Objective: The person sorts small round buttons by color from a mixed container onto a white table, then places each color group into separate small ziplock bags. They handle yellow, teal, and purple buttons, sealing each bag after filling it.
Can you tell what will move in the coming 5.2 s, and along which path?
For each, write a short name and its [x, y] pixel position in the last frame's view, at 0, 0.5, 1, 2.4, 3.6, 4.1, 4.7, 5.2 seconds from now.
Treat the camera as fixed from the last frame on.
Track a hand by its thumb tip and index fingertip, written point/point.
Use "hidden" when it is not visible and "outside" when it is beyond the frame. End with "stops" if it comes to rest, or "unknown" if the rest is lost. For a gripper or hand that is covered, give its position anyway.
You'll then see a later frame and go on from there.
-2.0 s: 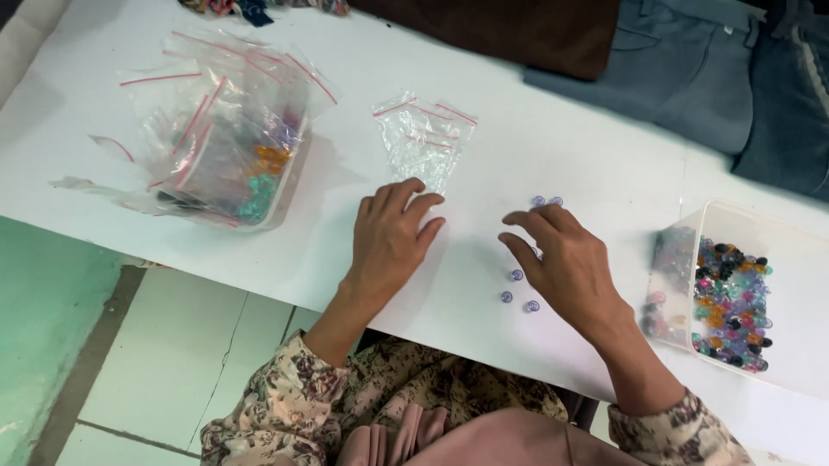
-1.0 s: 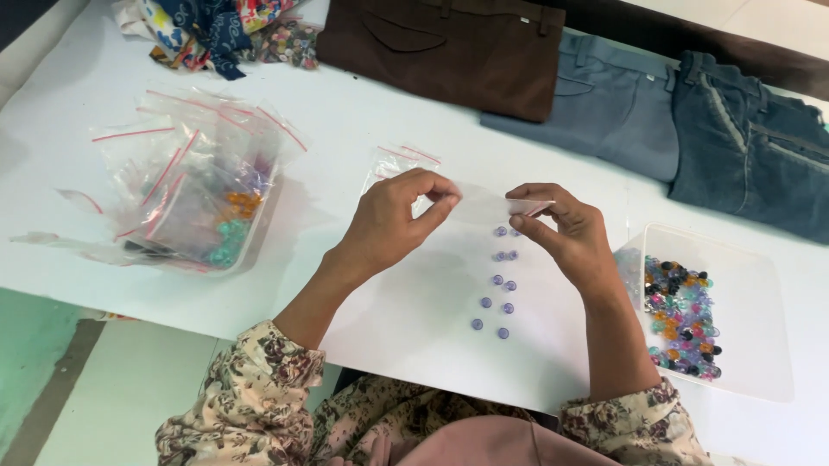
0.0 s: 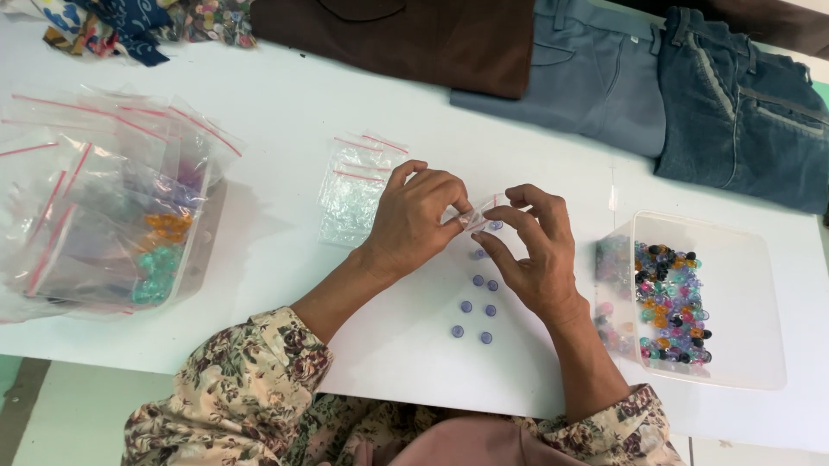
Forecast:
small clear ziplock bag with red seal: [474, 216] [474, 214] [469, 227] [465, 211] [458, 196] [466, 213] [467, 221] [462, 202]
pair of purple buttons: [495, 225] hidden hidden [507, 210] hidden hidden hidden hidden
pair of purple buttons: [478, 254] [478, 254] [478, 254] [478, 254] [484, 252] [505, 218] [483, 224] hidden
left hand: [467, 217]/[463, 212] [474, 229]/[469, 208] [491, 262]/[497, 207] [484, 243]/[487, 185] [471, 229]/[476, 171] [472, 245]/[483, 189] [475, 252]/[487, 196] [470, 236]/[479, 177]
right hand: [479, 230]/[490, 213] [476, 236]/[484, 232] [481, 239]/[484, 243] [508, 216]/[511, 196] [487, 261]/[479, 244] [503, 224]/[503, 209] [499, 225]/[498, 207] [487, 293]/[479, 268]

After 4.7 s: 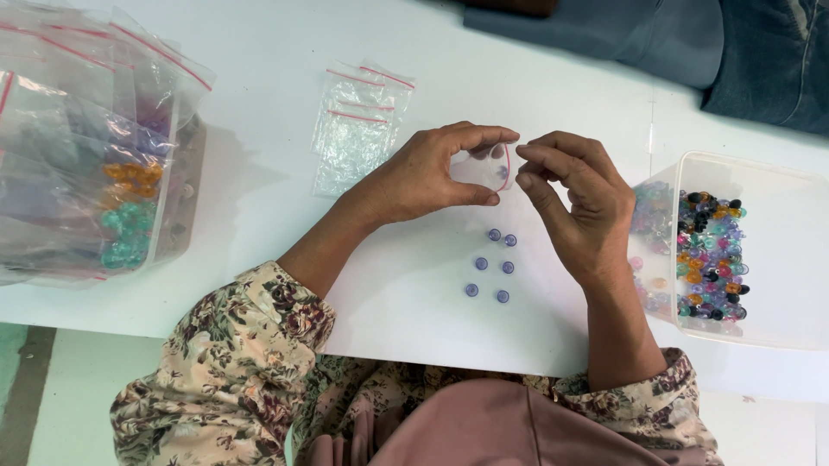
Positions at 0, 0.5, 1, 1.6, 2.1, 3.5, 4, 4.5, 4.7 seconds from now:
small clear ziplock bag with red seal: [484, 168] [479, 145] [486, 164] [489, 178] [490, 169] [509, 202] [503, 180] [507, 191] [510, 203]
pair of purple buttons: [503, 237] [504, 234] [528, 194] [491, 185] hidden hidden hidden hidden hidden
pair of purple buttons: [487, 293] [487, 293] [487, 293] [487, 293] [487, 293] [487, 293] [487, 293] [516, 271] [554, 228]
left hand: [492, 205]/[509, 137] [488, 186]/[500, 113] [493, 203]/[509, 133] [497, 213]/[517, 148] [494, 206]/[511, 140] [514, 240]/[542, 170] [507, 219]/[534, 154] [511, 230]/[534, 159] [512, 243]/[541, 172]
right hand: [523, 172]/[523, 150] [505, 251]/[495, 223] [524, 209]/[521, 186] [523, 184]/[527, 160] [503, 277]/[503, 248] [553, 206]/[558, 185] [482, 308]/[483, 271] [507, 275]/[505, 259] [548, 231]/[554, 216]

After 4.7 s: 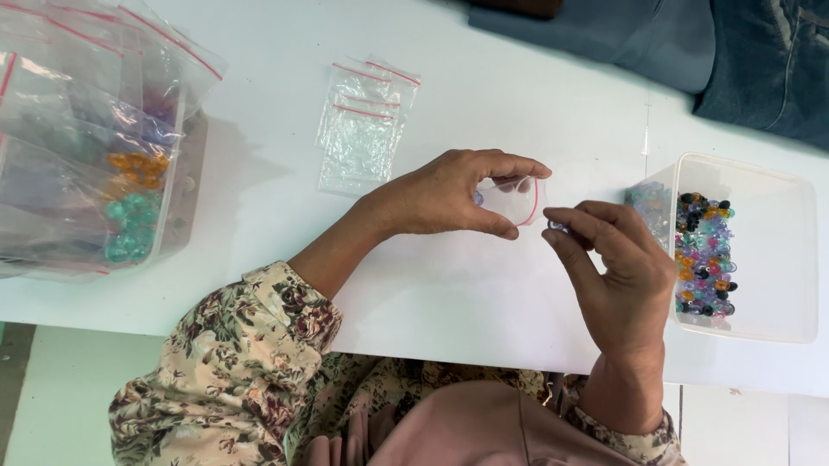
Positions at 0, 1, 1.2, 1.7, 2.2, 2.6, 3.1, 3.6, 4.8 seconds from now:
small clear ziplock bag with red seal: [513, 201] [488, 168] [473, 164] [519, 152] [536, 151] [536, 154] [534, 150] [530, 150] [533, 175]
left hand: [515, 240]/[543, 170] [511, 157]/[537, 128] [484, 125]/[520, 120] [520, 186]/[527, 158] [508, 195]/[502, 170] [511, 173]/[507, 170] [511, 174]/[504, 170] [516, 192]/[499, 182] [518, 172]/[513, 166]
right hand: [550, 229]/[557, 214] [562, 157]/[567, 128] [511, 176]/[517, 147] [504, 178]/[503, 179] [507, 174]/[510, 167] [501, 179]/[505, 168] [524, 170]/[521, 181] [534, 167]/[526, 173] [477, 189]/[487, 187]

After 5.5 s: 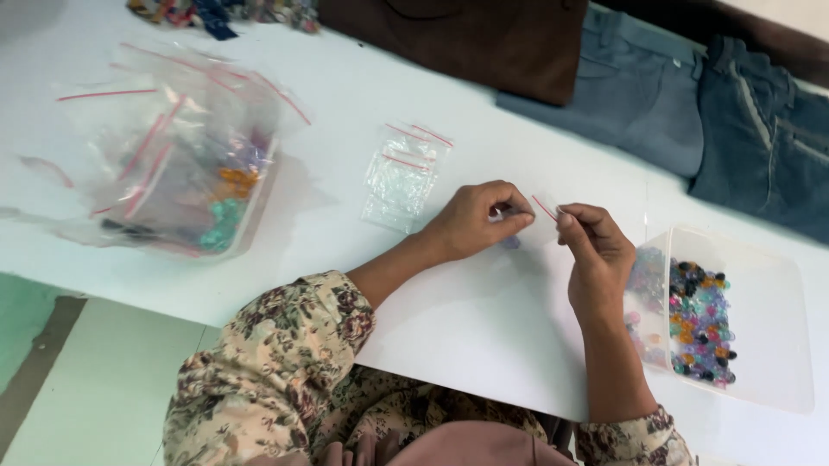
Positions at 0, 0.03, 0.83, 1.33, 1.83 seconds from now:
small clear ziplock bag with red seal: [534, 223] [534, 222] [373, 228] [51, 107] [118, 163]
left hand: [530, 218]/[528, 213] [530, 219]/[529, 212] [212, 229]/[163, 195] [184, 241]/[186, 232] [175, 221]/[164, 209]
right hand: [562, 215]/[562, 209] [561, 215]/[562, 209] [414, 201]/[414, 205] [53, 15]/[79, 21] [97, 108]/[101, 108]

